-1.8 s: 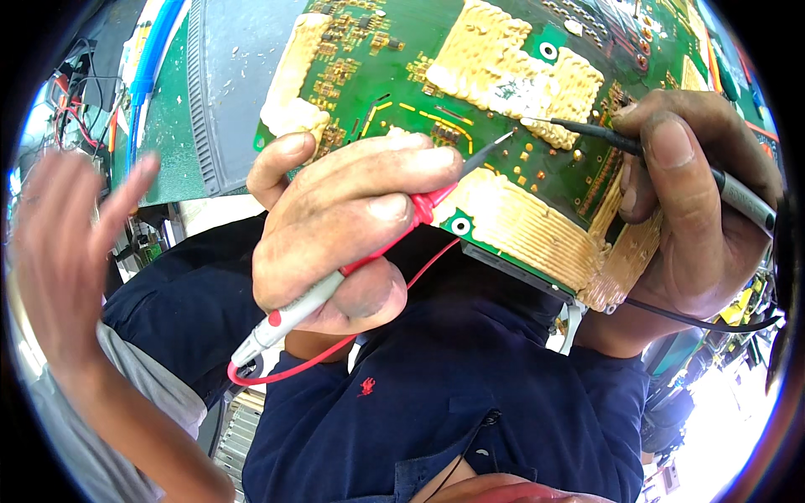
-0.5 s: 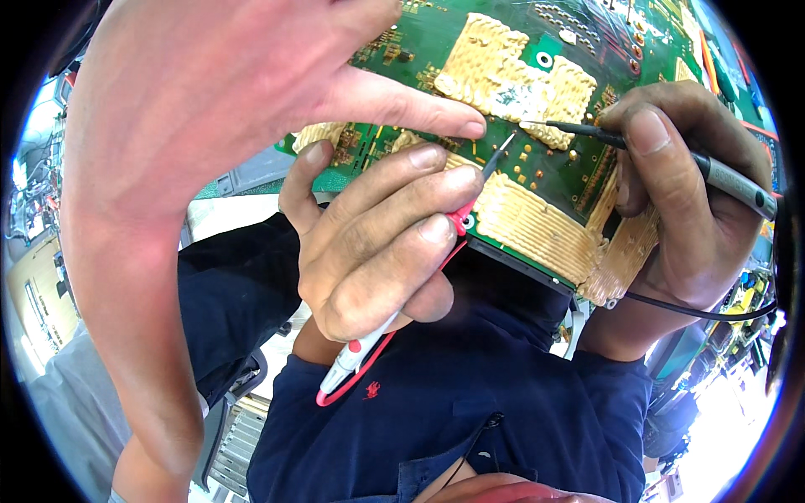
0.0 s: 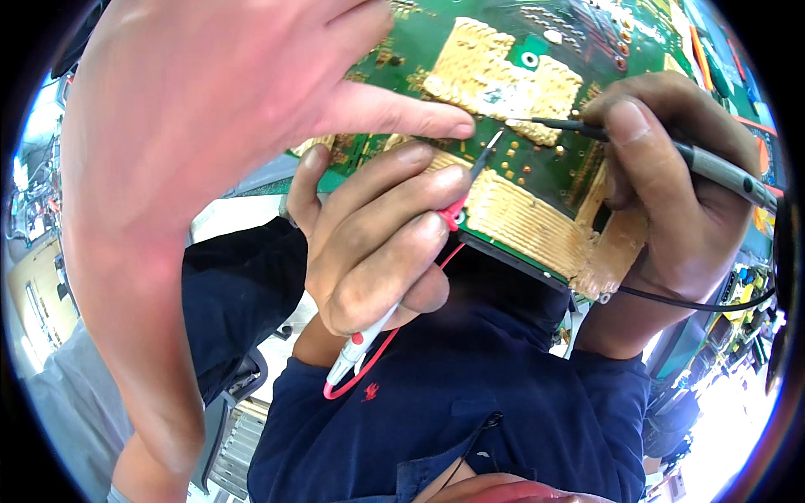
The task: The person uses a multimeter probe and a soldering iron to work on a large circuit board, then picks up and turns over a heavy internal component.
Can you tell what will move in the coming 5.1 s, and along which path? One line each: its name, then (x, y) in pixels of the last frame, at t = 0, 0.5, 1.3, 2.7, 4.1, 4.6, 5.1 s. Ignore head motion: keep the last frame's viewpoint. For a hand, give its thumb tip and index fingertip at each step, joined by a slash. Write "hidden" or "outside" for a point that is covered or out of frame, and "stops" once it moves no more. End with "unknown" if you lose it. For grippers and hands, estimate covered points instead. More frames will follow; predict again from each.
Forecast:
red and gray multimeter probe: (400, 297) (396, 246) (416, 283) (392, 269) hidden hidden hidden
black and gray multimeter probe: (669, 147) (653, 128) (670, 137) (679, 146) (673, 139) stops
left hand: (406, 283)/(401, 201) (400, 267)/(392, 194) (432, 302)/(426, 225) (421, 285)/(418, 205) unknown
right hand: (614, 102)/(601, 100) (583, 102)/(585, 108) (595, 90)/(587, 98) (632, 102)/(609, 94) (634, 99)/(606, 88) (635, 104)/(608, 91) (617, 99)/(592, 96)

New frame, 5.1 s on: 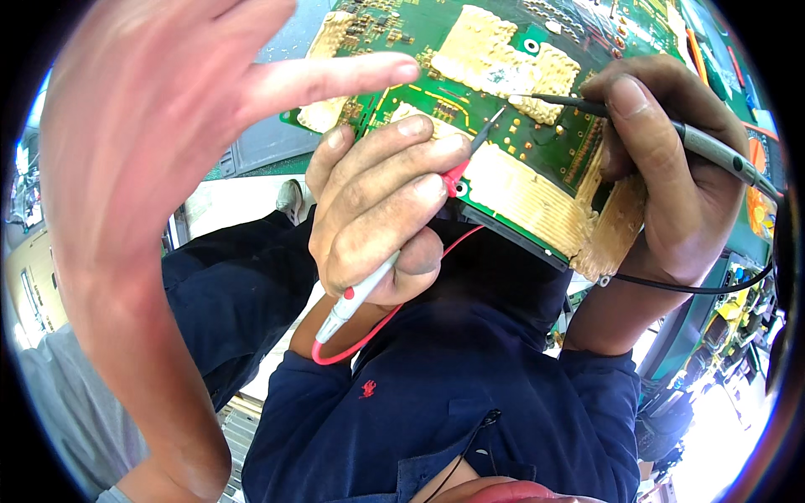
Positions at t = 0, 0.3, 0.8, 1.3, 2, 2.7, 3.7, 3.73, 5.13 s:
red and gray multimeter probe: hidden hidden hidden hidden hidden hidden (405, 260) (403, 262) (373, 218)
black and gray multimeter probe: (667, 127) (668, 127) (663, 127) (665, 128) (667, 128) (666, 125) (674, 124) (670, 121) (646, 94)
right hand: (618, 85)/(594, 85) (615, 84)/(591, 85) (611, 81)/(588, 87) (613, 83)/(588, 89) (613, 84)/(590, 85) (605, 80)/(588, 88) (591, 81)/(584, 82) (584, 81)/(580, 82) (576, 74)/(568, 85)

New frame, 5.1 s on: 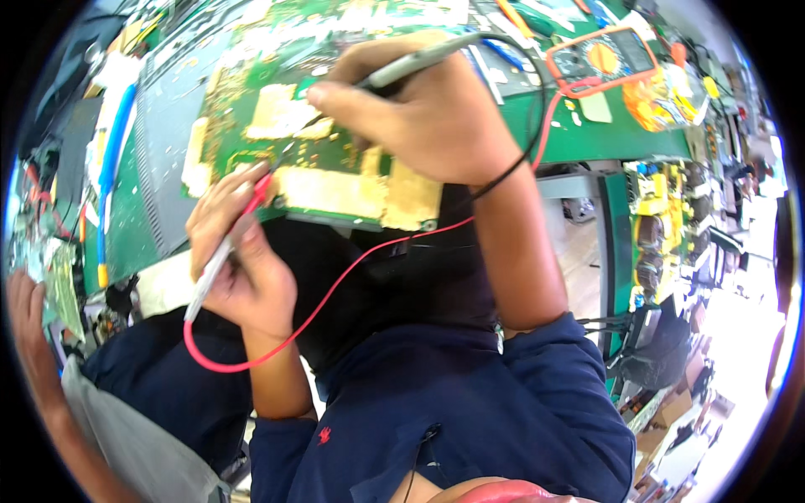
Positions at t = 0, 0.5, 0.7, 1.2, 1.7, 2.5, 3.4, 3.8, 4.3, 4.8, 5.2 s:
red and gray multimeter probe: (231, 236) (252, 236) (257, 236) (265, 238) (260, 241) (238, 246) (244, 248) stops
black and gray multimeter probe: (387, 74) (401, 77) (405, 76) (404, 73) (404, 76) (388, 92) (394, 92) (391, 92) (387, 91) (378, 87) (375, 86)
left hand: (252, 207)/(252, 187) (276, 204)/(266, 185) (280, 208)/(269, 189) (288, 214)/(276, 191) (284, 214)/(273, 191) (264, 230)/(251, 200) (274, 237)/(258, 199) (273, 236)/(255, 200) (273, 238)/(256, 201) (268, 238)/(252, 200) (263, 225)/(252, 195)
right hand: (318, 97)/(333, 105) (325, 93)/(341, 101) (330, 92)/(344, 101) (329, 90)/(344, 100) (328, 91)/(342, 103) (331, 107)/(332, 97) (346, 111)/(348, 92) unknown

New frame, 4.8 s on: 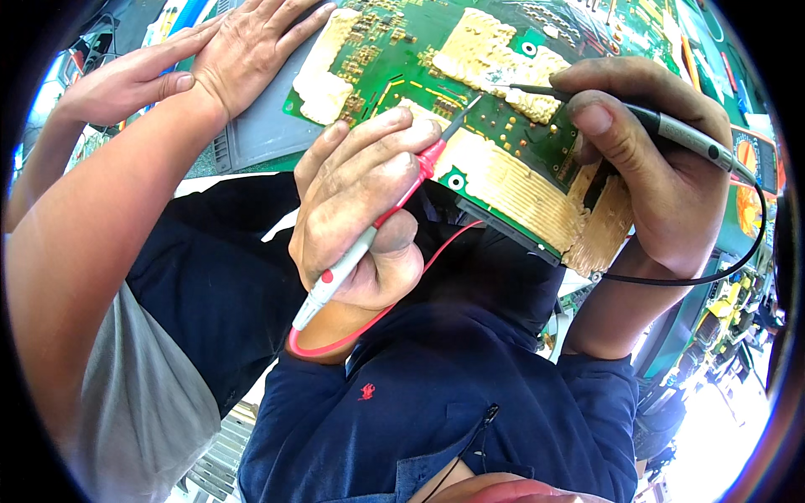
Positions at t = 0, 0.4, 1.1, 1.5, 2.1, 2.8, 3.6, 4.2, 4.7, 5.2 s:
red and gray multimeter probe: (379, 223) (378, 224) (370, 178) (328, 161) (361, 182) (368, 195) (350, 164) (359, 160) (373, 189) (334, 151)
black and gray multimeter probe: (645, 118) (645, 116) (638, 83) (610, 51) (652, 85) (657, 90) (619, 55) (652, 81) (687, 102) (673, 108)
left hand: (429, 228)/(414, 160) (416, 200)/(410, 150) (383, 175)/(375, 121) (344, 137)/(357, 101) (404, 155)/(404, 124) (437, 204)/(400, 133) (356, 143)/(360, 107) (415, 134)/(423, 110) (424, 169)/(413, 125) (378, 194)/(387, 103)
right hand: (572, 108)/(567, 76) (577, 107)/(569, 73) (577, 103)/(572, 88) (555, 65)/(546, 75) (578, 45)/(557, 58) (574, 53)/(561, 63) (558, 66)/(549, 79) (557, 55)/(548, 67) (620, 42)/(598, 62) (625, 53)/(606, 69)

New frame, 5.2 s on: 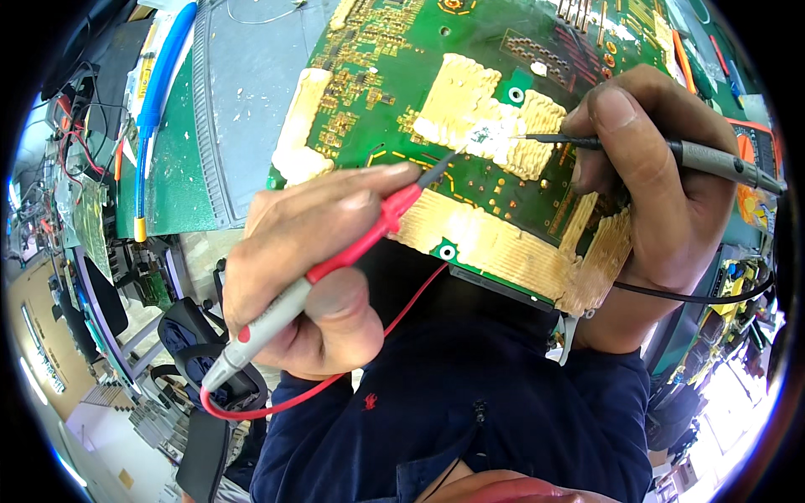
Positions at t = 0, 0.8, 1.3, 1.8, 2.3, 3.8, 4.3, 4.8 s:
red and gray multimeter probe: (318, 272) (363, 243) (365, 241) (371, 246) (371, 248) (378, 253) (368, 255) (368, 254)
black and gray multimeter probe: (664, 150) (663, 159) (656, 157) (659, 143) (667, 152) (662, 172) (665, 164) (660, 161)
left hand: (360, 318)/(362, 199) (408, 268)/(405, 180) (413, 279)/(405, 182) (417, 271)/(406, 184) (417, 273)/(407, 186) (434, 274)/(407, 184) (414, 276)/(399, 180) (411, 278)/(402, 183)
right hand: (613, 93)/(593, 106) (633, 110)/(607, 109) (623, 108)/(600, 106) (628, 92)/(597, 108) (637, 101)/(604, 116) (612, 122)/(592, 120) (608, 115)/(590, 119) (605, 114)/(587, 114)

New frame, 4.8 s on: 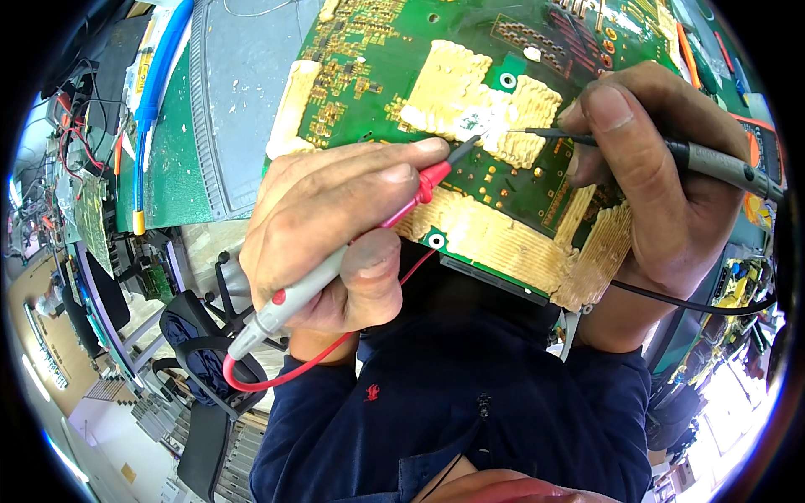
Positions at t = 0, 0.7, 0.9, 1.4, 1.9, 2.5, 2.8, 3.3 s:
red and gray multimeter probe: (353, 243) (355, 240) (351, 241) (358, 216) (330, 202) (342, 213) stops
black and gray multimeter probe: (670, 151) (675, 151) (674, 150) (643, 134) (654, 120) (675, 139) stops
left hand: (398, 269)/(393, 168) (401, 266)/(395, 165) (401, 263)/(397, 163) (366, 218)/(378, 153) (332, 185)/(354, 145) (382, 227)/(384, 143) (387, 245)/(386, 149) (384, 252)/(389, 153)
right hand: (613, 98)/(593, 99) (611, 93)/(595, 93) (611, 94)/(594, 92) (571, 105)/(570, 120) (576, 87)/(567, 110) (597, 84)/(580, 81) (595, 83)/(579, 81) (594, 85)/(576, 93)

